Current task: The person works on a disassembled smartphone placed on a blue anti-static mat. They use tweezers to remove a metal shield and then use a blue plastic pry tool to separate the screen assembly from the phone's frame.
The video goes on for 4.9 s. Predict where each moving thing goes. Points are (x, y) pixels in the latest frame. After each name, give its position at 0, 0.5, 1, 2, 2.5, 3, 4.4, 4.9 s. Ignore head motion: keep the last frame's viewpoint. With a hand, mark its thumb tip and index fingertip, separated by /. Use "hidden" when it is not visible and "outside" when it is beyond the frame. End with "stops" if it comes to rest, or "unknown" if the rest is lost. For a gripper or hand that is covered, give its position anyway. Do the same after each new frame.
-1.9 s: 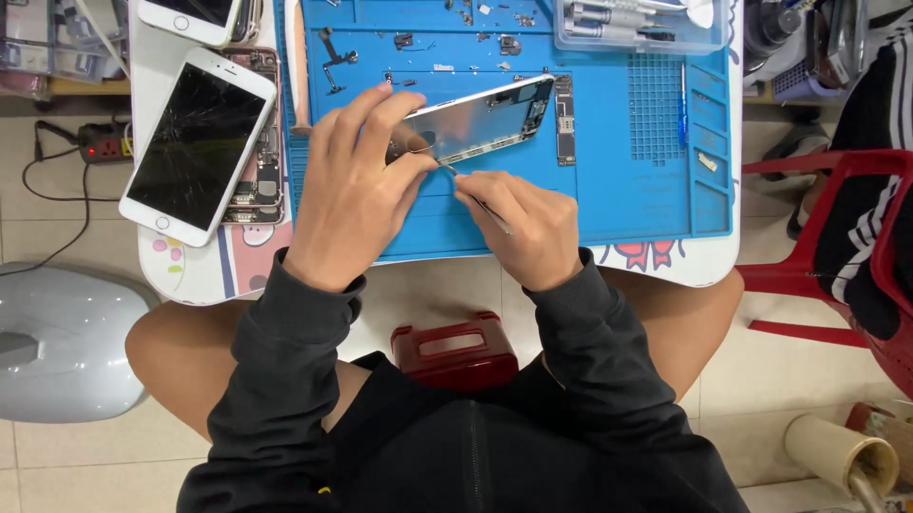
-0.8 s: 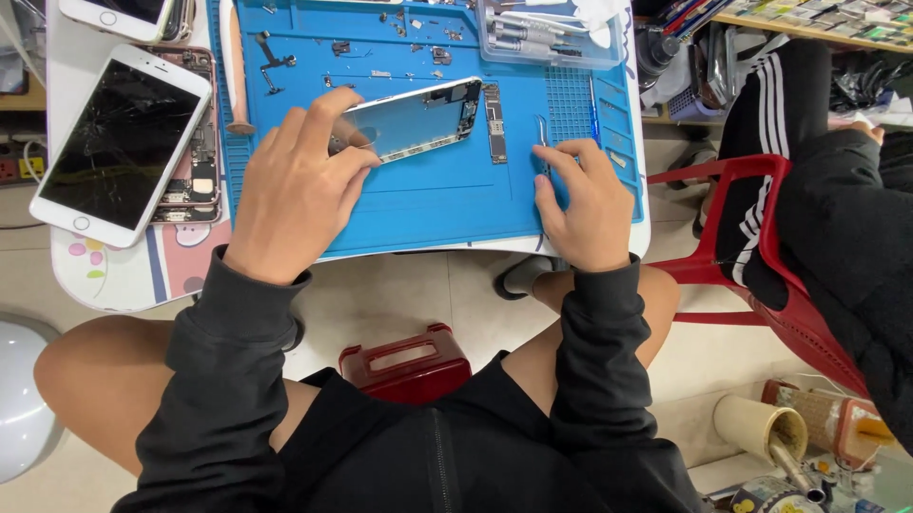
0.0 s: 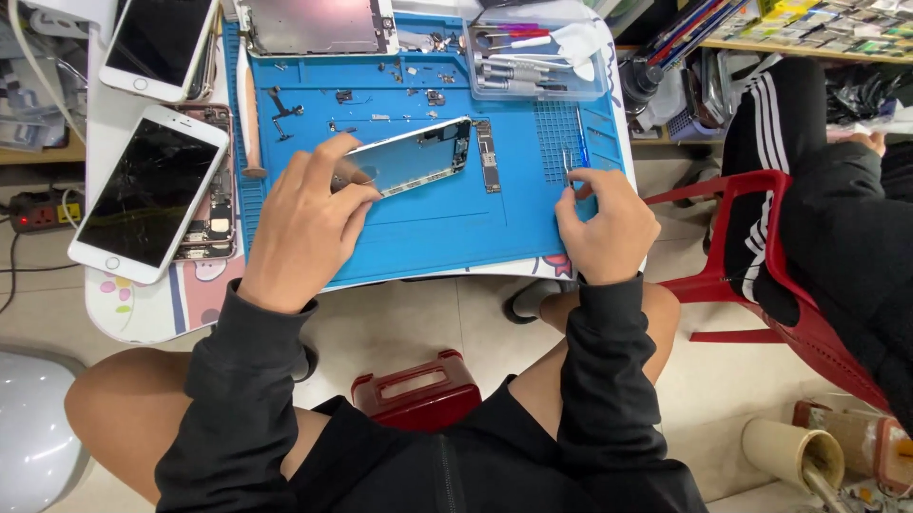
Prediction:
small blue screwdriver: (583, 145) (585, 145) (601, 131) (418, 164) (396, 165) stops
right hand: (573, 188)/(572, 176) (589, 153)/(597, 160) (610, 146)/(615, 142) (412, 171)/(419, 136) (390, 169)/(406, 147) (387, 172)/(400, 150) (388, 176)/(409, 156) (387, 176)/(411, 155)

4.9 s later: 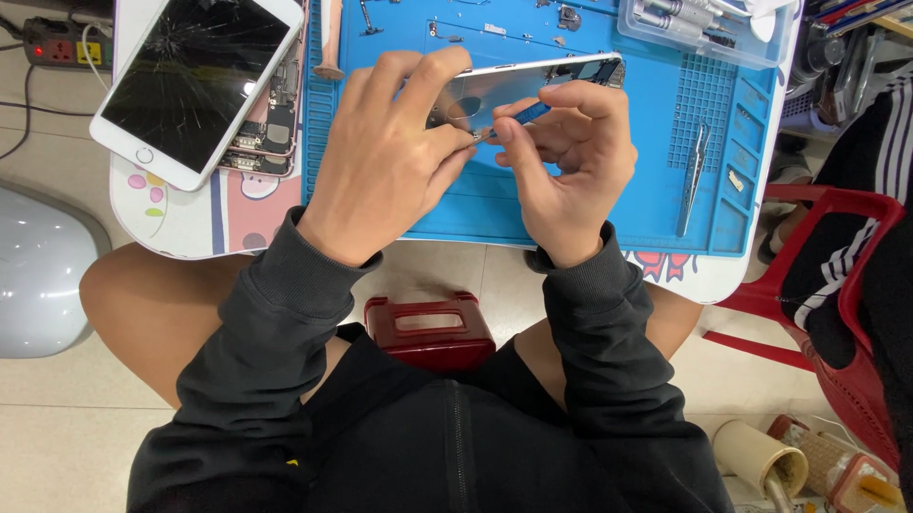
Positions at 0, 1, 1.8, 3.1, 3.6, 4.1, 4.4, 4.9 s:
small blue screwdriver: (522, 117) (522, 118) (520, 119) (502, 117) (502, 116) (500, 104) (479, 115) (485, 111)
right hand: (503, 119)/(548, 100) (505, 120)/(550, 104) (503, 121)/(548, 102) (494, 119)/(523, 105) (490, 121)/(520, 102) (495, 109)/(507, 90) (482, 103)/(482, 83) (496, 106)/(488, 81)

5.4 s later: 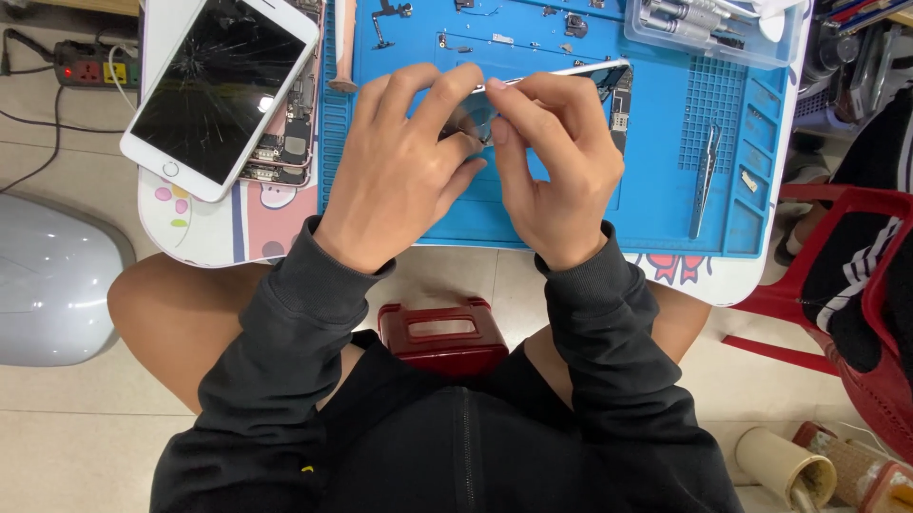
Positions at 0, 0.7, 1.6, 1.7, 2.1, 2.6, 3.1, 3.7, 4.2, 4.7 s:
silver phone back housing: (534, 100) (533, 102) (530, 99) (529, 98) (525, 92) (522, 84) (583, 156) (589, 154) (567, 155) (561, 148)
small blue screwdriver: (494, 125) hidden hidden hidden (604, 109) (628, 194) (650, 275) (627, 256) (600, 229) (588, 215)
left hand: (473, 145)/(458, 152) (478, 141)/(460, 144) (471, 133)/(458, 149) (463, 125)/(460, 144) (454, 130)/(482, 91) (443, 86)/(422, 70) (465, 143)/(448, 73) (489, 141)/(487, 82) (489, 131)/(499, 97) (485, 116)/(493, 75)
right hand: (509, 110)/(493, 86) (486, 108)/(485, 96) (495, 102)/(497, 87) (493, 98)/(493, 85) (591, 101)/(608, 91) (564, 149)/(558, 140) (562, 212)/(568, 225) (538, 203)/(538, 218) (508, 202)/(517, 209) (507, 193)/(512, 199)

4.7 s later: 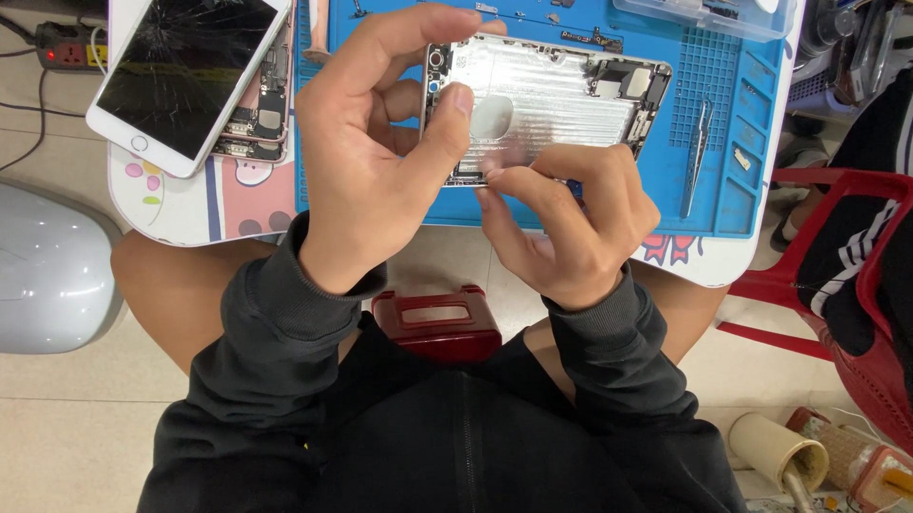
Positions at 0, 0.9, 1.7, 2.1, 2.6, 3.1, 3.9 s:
silver phone back housing: (542, 114) (544, 112) (562, 114) (557, 108) (548, 103) (544, 110) (552, 110)
small blue screwdriver: (573, 190) (545, 189) (548, 184) (549, 181) (548, 177) hidden hidden
left hand: (461, 81)/(469, 35) (476, 87)/(488, 44) (470, 142)/(503, 107) (472, 135)/(507, 81) (471, 131)/(503, 75) (460, 131)/(503, 66) (468, 131)/(504, 67)
right hand: (491, 167)/(495, 173) (489, 164)/(477, 174) (501, 135)/(477, 158) (495, 138)/(480, 158) (487, 131)/(483, 161) (474, 142)/(482, 162) (482, 148)/(486, 162)

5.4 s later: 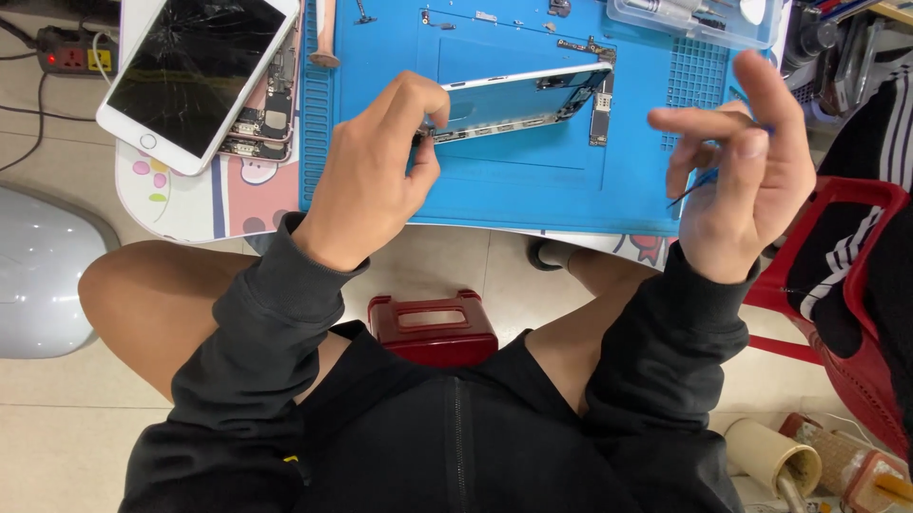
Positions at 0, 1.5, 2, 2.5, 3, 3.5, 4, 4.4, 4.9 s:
silver phone back housing: (511, 105) (507, 93) (515, 96) (524, 99) (522, 98) (521, 98) (522, 99) (529, 113) (524, 112)
curved metal tweezers: (687, 159) (687, 159) (676, 146) (691, 170) (747, 132) (730, 122) (740, 125) (697, 146) (579, 142)
small blue screwdriver: (708, 175) (747, 173) (714, 160) stops
left hand: (421, 138)/(439, 126) (431, 128)/(431, 98) (433, 128)/(437, 103) (440, 131)/(462, 95) (443, 123)/(478, 54) (438, 127)/(475, 61) (455, 132)/(477, 64) (466, 109)/(495, 79) (482, 129)/(486, 124)
right hand: (753, 135)/(746, 60) (696, 171)/(702, 168) (668, 154)/(682, 165) (666, 153)/(673, 158) (732, 106)/(715, 114) (710, 103)/(689, 122) (720, 101)/(696, 118) (680, 130)/(660, 128) (568, 132)/(545, 139)

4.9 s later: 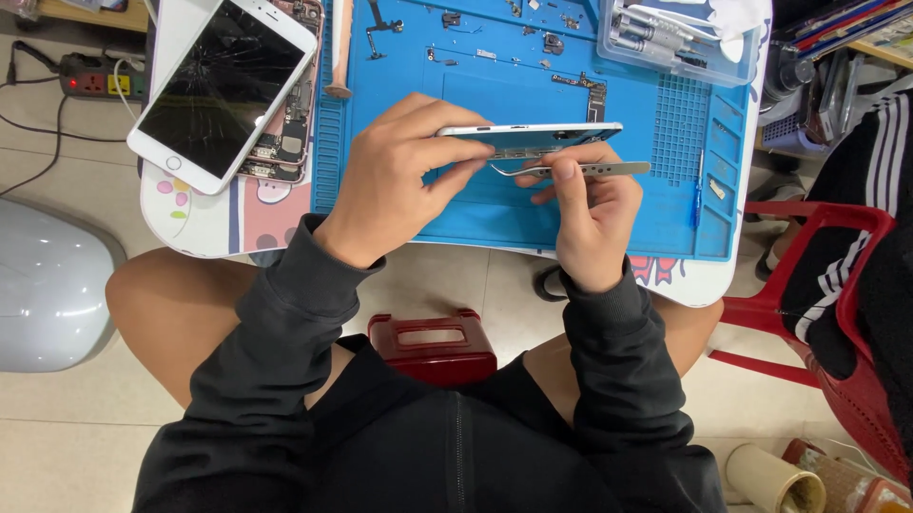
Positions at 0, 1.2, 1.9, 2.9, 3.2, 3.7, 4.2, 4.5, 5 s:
curved metal tweezers: (573, 168) (568, 217) (552, 219) (544, 174) (575, 165) (594, 196) (602, 215) (601, 214) (602, 228)
left hand: (485, 156)/(488, 151) (489, 159)/(485, 156) (490, 161)/(486, 156) (449, 171)/(474, 104) (442, 164)/(474, 107) stops
right hand: (564, 159)/(543, 165) (534, 194)/(538, 195) (523, 200)/(525, 200) (523, 163)/(516, 166) (577, 153)/(553, 163) (606, 184)/(576, 196) (621, 204)/(592, 211) (625, 202)/(596, 212) (623, 216)/(597, 228)

